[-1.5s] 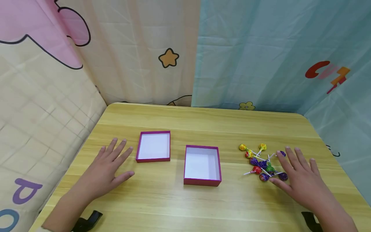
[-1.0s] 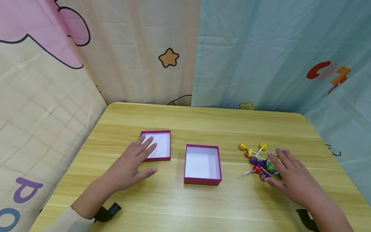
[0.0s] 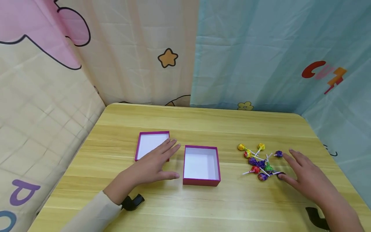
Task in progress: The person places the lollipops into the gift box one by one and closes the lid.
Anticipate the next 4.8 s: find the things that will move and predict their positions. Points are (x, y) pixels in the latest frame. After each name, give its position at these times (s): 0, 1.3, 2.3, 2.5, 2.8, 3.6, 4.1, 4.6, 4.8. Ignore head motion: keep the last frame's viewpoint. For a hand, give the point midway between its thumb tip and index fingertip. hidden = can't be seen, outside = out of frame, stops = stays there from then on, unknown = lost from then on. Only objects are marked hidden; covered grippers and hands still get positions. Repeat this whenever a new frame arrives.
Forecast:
purple lollipop: (278, 154) (278, 154) (278, 154) (278, 154) (279, 154) (281, 154) (282, 141) (272, 133) (268, 131)
left hand: (178, 161) (185, 164) (188, 165) stops
right hand: (280, 166) (282, 164) (282, 153) (281, 153) (280, 154) (278, 155) (279, 143) (272, 134) (267, 131)

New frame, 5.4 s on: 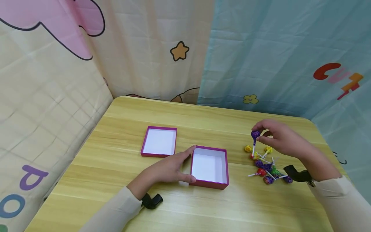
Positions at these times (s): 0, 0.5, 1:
purple lollipop: (255, 134) (232, 139) (218, 144)
right hand: (254, 136) (231, 143) (215, 148)

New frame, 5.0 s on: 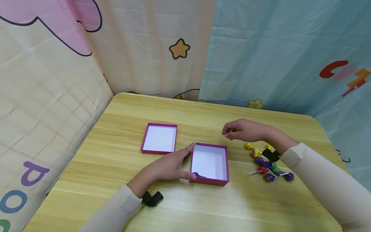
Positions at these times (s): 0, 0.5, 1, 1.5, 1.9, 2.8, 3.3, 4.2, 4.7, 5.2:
yellow lollipop: (249, 146) (249, 146) (249, 146) (248, 147) (247, 146) (240, 135) (232, 140) (209, 154) (204, 159) (203, 167)
right hand: (224, 138) (242, 137) (249, 145) (249, 148) (247, 148) (239, 137) (231, 142) (208, 156) (203, 161) (202, 168)

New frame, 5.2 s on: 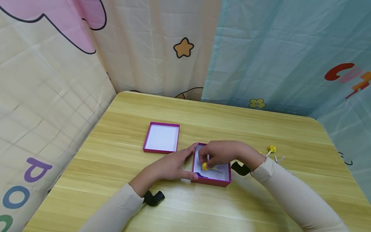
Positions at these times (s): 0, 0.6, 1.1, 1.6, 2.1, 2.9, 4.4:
right hand: (204, 168) (203, 174) (202, 173) (202, 174) (209, 164) (235, 145) (259, 155)

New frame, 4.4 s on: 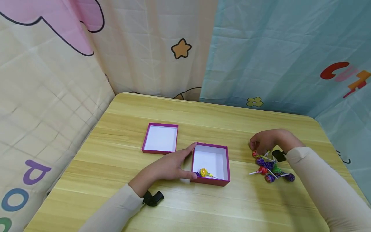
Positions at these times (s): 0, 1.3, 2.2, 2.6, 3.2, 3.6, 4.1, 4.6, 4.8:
red and yellow lollipop: (256, 153) (250, 144) (238, 134) (227, 138) (209, 145) (203, 154) (200, 160) (198, 166) (198, 166)
right hand: (258, 154) (249, 148) (236, 137) (225, 142) (208, 149) (201, 157) (198, 163) (197, 166) (197, 166)

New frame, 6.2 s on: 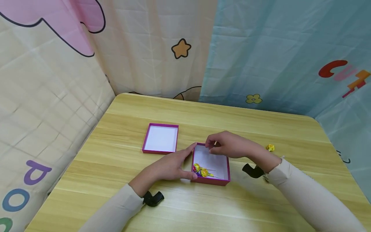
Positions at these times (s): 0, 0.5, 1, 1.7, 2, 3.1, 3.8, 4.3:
yellow lollipop: (270, 148) (270, 148) (270, 148) (270, 148) (270, 148) (268, 146) (259, 135) (251, 133)
right hand: (207, 152) (232, 139) (254, 132) (270, 139) (271, 144) (267, 146) (259, 135) (250, 133)

